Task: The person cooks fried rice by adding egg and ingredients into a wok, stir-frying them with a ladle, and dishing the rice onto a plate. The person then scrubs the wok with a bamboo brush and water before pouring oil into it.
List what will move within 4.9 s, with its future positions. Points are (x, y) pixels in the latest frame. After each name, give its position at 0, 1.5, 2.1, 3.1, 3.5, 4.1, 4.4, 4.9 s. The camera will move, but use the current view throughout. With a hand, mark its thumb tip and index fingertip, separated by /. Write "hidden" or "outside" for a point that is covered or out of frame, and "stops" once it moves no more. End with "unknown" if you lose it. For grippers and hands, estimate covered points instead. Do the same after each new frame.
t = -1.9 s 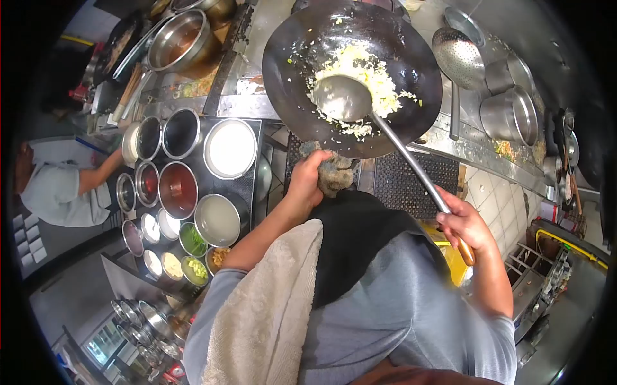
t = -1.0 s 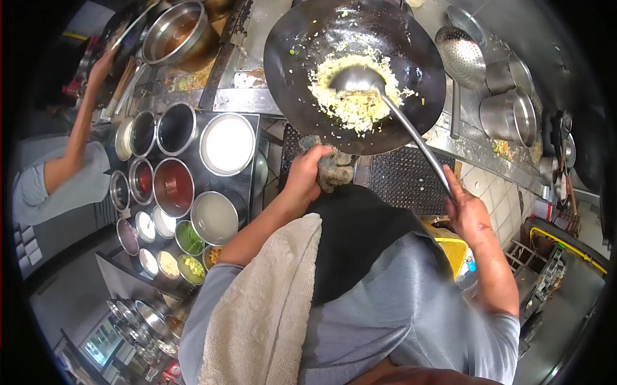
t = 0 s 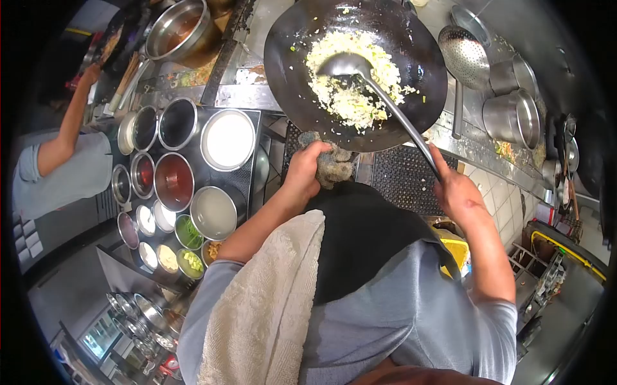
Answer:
black wok: (355, 70) (357, 68) (357, 68) (369, 16) outside outside outside outside
long steel ladle with wooden grip: (384, 97) (404, 93) (411, 79) (422, 15) (420, 15) (417, 17) (397, 5) outside
grey-brown rag: (333, 165) (333, 165) (336, 166) (361, 107) (371, 52) (364, 53) (360, 56) (361, 45)
left hand: (326, 145)/(335, 143) (325, 144)/(333, 141) (328, 144)/(338, 141) (353, 82)/(361, 80) (361, 37)/(369, 37) (356, 39)/(367, 43) (350, 47)/(360, 46) (355, 26)/(361, 28)
right hand: (446, 192)/(439, 150) (439, 168)/(430, 152) (447, 176)/(452, 144) (455, 98)/(455, 66) (513, 115)/(493, 66) (483, 112)/(475, 71) (447, 82)/(443, 52) (423, 28)/(418, 29)

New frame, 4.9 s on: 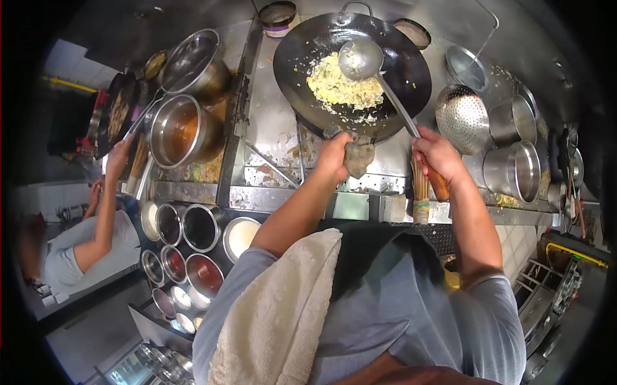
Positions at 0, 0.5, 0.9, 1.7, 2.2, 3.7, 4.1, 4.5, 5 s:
black wok: (352, 75) (353, 74) (353, 84) (354, 91) (353, 76) (351, 88) (351, 92) (353, 76) (351, 77)
long steel ladle with wooden grip: (390, 94) (388, 74) (413, 158) (396, 134) (387, 102) (395, 125) (386, 103) (385, 58) (363, 75)
grey-brown rag: (358, 157) (358, 154) (360, 165) (362, 173) (358, 156) (357, 171) (356, 191) (356, 157) (357, 156)
left hand: (350, 137)/(356, 135) (348, 130)/(359, 132) (348, 152)/(358, 150) (349, 163)/(360, 160) (350, 136)/(356, 135) (347, 164)/(360, 160) (346, 168)/(353, 159) (349, 136)/(355, 132) (351, 136)/(355, 131)
right hand: (418, 143)/(414, 133) (423, 136)/(420, 108) (478, 248)/(465, 203) (444, 211)/(439, 176) (429, 149)/(420, 136) (446, 224)/(447, 187) (428, 192)/(430, 159) (422, 121)/(419, 95) (436, 139)/(419, 109)

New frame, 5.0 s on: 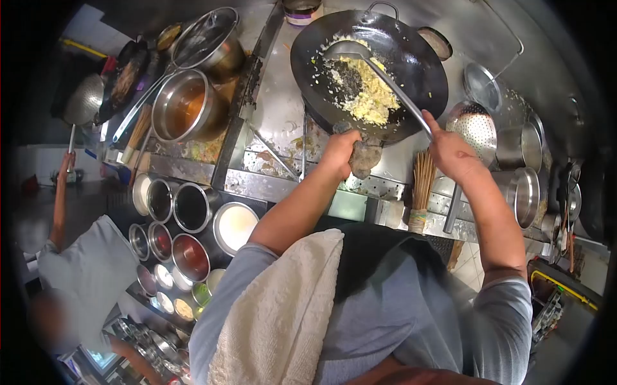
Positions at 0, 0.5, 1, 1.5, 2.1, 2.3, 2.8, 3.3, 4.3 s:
black wok: (369, 76) (370, 75) (370, 89) (365, 97) (361, 145) (359, 162) (355, 211) (351, 210) (351, 208)
long steel ladle with wooden grip: (383, 76) (400, 113) (400, 111) (422, 116) (414, 141) (398, 196) (416, 209) (399, 220) (368, 241)
grey-brown rag: (363, 157) (362, 151) (367, 177) (359, 192) (343, 247) (346, 260) (345, 288) (340, 285) (339, 284)
left hand: (360, 135)/(365, 132) (358, 133)/(364, 134) (358, 162)/(367, 159) (353, 175)/(362, 167) (338, 231)/(344, 222) (339, 247)/(345, 238) (339, 278)/(345, 269) (334, 273)/(343, 264) (336, 271)/(344, 266)
right hand: (446, 153)/(434, 120) (460, 194)/(452, 156) (443, 201)/(442, 166) (462, 225)/(468, 186) (420, 243)/(434, 211) (415, 276)/(426, 243) (426, 287)/(436, 260) (409, 289)/(418, 260) (396, 307)/(403, 283)

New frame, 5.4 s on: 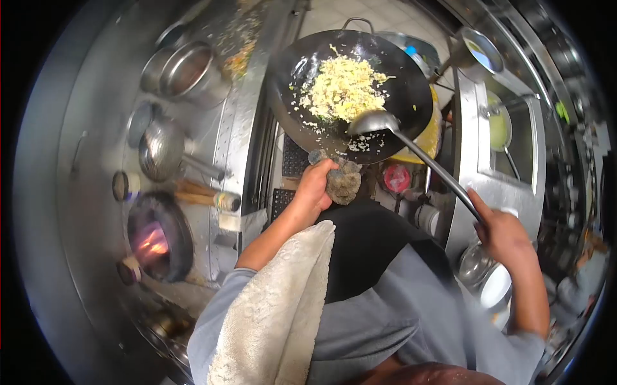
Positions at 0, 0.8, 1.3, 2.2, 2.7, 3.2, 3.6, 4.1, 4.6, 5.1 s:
black wok: (351, 96) (341, 106) (340, 103) (345, 99) (362, 135) (362, 137) (369, 136) (352, 128) (343, 132) (338, 138)
long steel ladle with wooden grip: (412, 146) (346, 130) (394, 109) (350, 128) (399, 218) (483, 281) (499, 275) (472, 215) (377, 141) (362, 151)
grey-brown rag: (342, 182) (324, 178) (328, 177) (316, 179) (274, 205) (277, 211) (289, 217) (301, 202) (307, 210) (308, 210)
left hand: (334, 161)/(343, 159) (318, 160)/(327, 160) (325, 149)/(335, 148) (315, 164)/(319, 165) (273, 186)/(286, 187) (278, 194)/(293, 189) (287, 200)/(299, 198) (301, 179)/(312, 179) (305, 197)/(312, 194) (306, 198)/(312, 194)
right hand: (475, 219)/(465, 182) (384, 200)/(387, 170) (406, 207)/(414, 180) (360, 192)/(355, 184) (357, 299)/(363, 271) (427, 318)/(446, 313) (437, 311)/(454, 307) (400, 289)/(414, 284) (383, 213)/(391, 194) (395, 216)/(397, 193)

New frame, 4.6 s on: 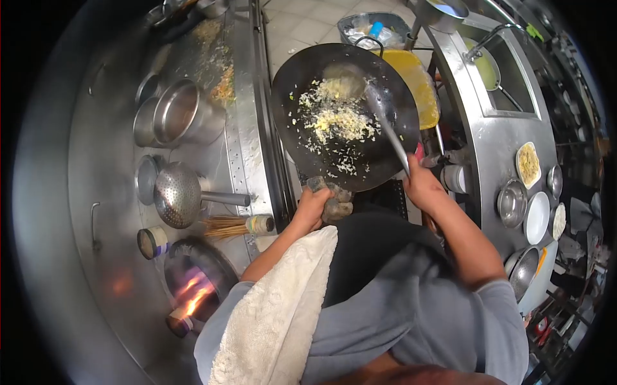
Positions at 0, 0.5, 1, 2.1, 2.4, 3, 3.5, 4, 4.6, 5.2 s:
black wok: (345, 116) (343, 125) (345, 127) (338, 120) (336, 112) (331, 128) (333, 125) (330, 105) (328, 101) (314, 117)
long steel ladle with wooden grip: (380, 115) (370, 130) (362, 112) (373, 120) (386, 134) (362, 139) (372, 125) (403, 108) (341, 128) (346, 142)
grey-brown rag: (336, 203) (337, 203) (337, 203) (338, 188) (341, 176) (339, 195) (340, 195) (340, 164) (333, 161) (326, 184)
left hand: (331, 191)/(337, 186) (331, 192)/(336, 187) (331, 188)/(336, 185) (331, 170)/(339, 168) (334, 160)/(341, 157) (330, 181)/(338, 179) (330, 181)/(337, 178) (330, 146)/(341, 145) (325, 145)/(333, 145) (319, 167)/(324, 169)
right hand: (411, 182)/(411, 161) (423, 181)/(418, 158) (405, 174)/(400, 150) (423, 193)/(420, 167) (446, 215)/(440, 179) (427, 195)/(408, 165) (427, 180)/(414, 150) (434, 185)/(435, 156) (381, 169)/(367, 152) (374, 177)/(368, 160)

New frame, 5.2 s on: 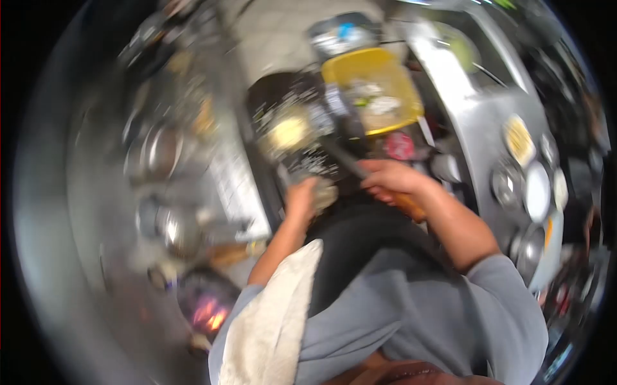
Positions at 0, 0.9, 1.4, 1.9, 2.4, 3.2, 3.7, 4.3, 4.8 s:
black wok: (302, 130) (286, 147) (283, 153) (269, 156) (272, 154) (265, 171) (210, 283) (205, 286) (213, 280)
long steel ladle with wooden grip: (335, 152) (533, 196) (539, 199) (538, 201) (540, 200) (346, 126) (195, 179) (144, 213) (166, 216)
grey-brown rag: (323, 194) (273, 225) (268, 228) (258, 230) (259, 226) (277, 264) (292, 318) (274, 266) (276, 263)
left hand: (313, 179)/(319, 180) (264, 211)/(274, 203) (259, 214)/(268, 207) (249, 217)/(258, 212) (252, 213)/(259, 209) (273, 258)/(270, 249) (279, 321)/(275, 306) (257, 280)/(254, 267) (260, 277)/(262, 267)
right hand: (368, 184)/(360, 166) (486, 250)/(512, 236) (492, 256)/(517, 242) (489, 258)/(514, 245) (494, 252)/(517, 241) (412, 202)/(414, 196) (311, 196)/(298, 190) (184, 197)/(178, 190) (185, 201)/(185, 200)

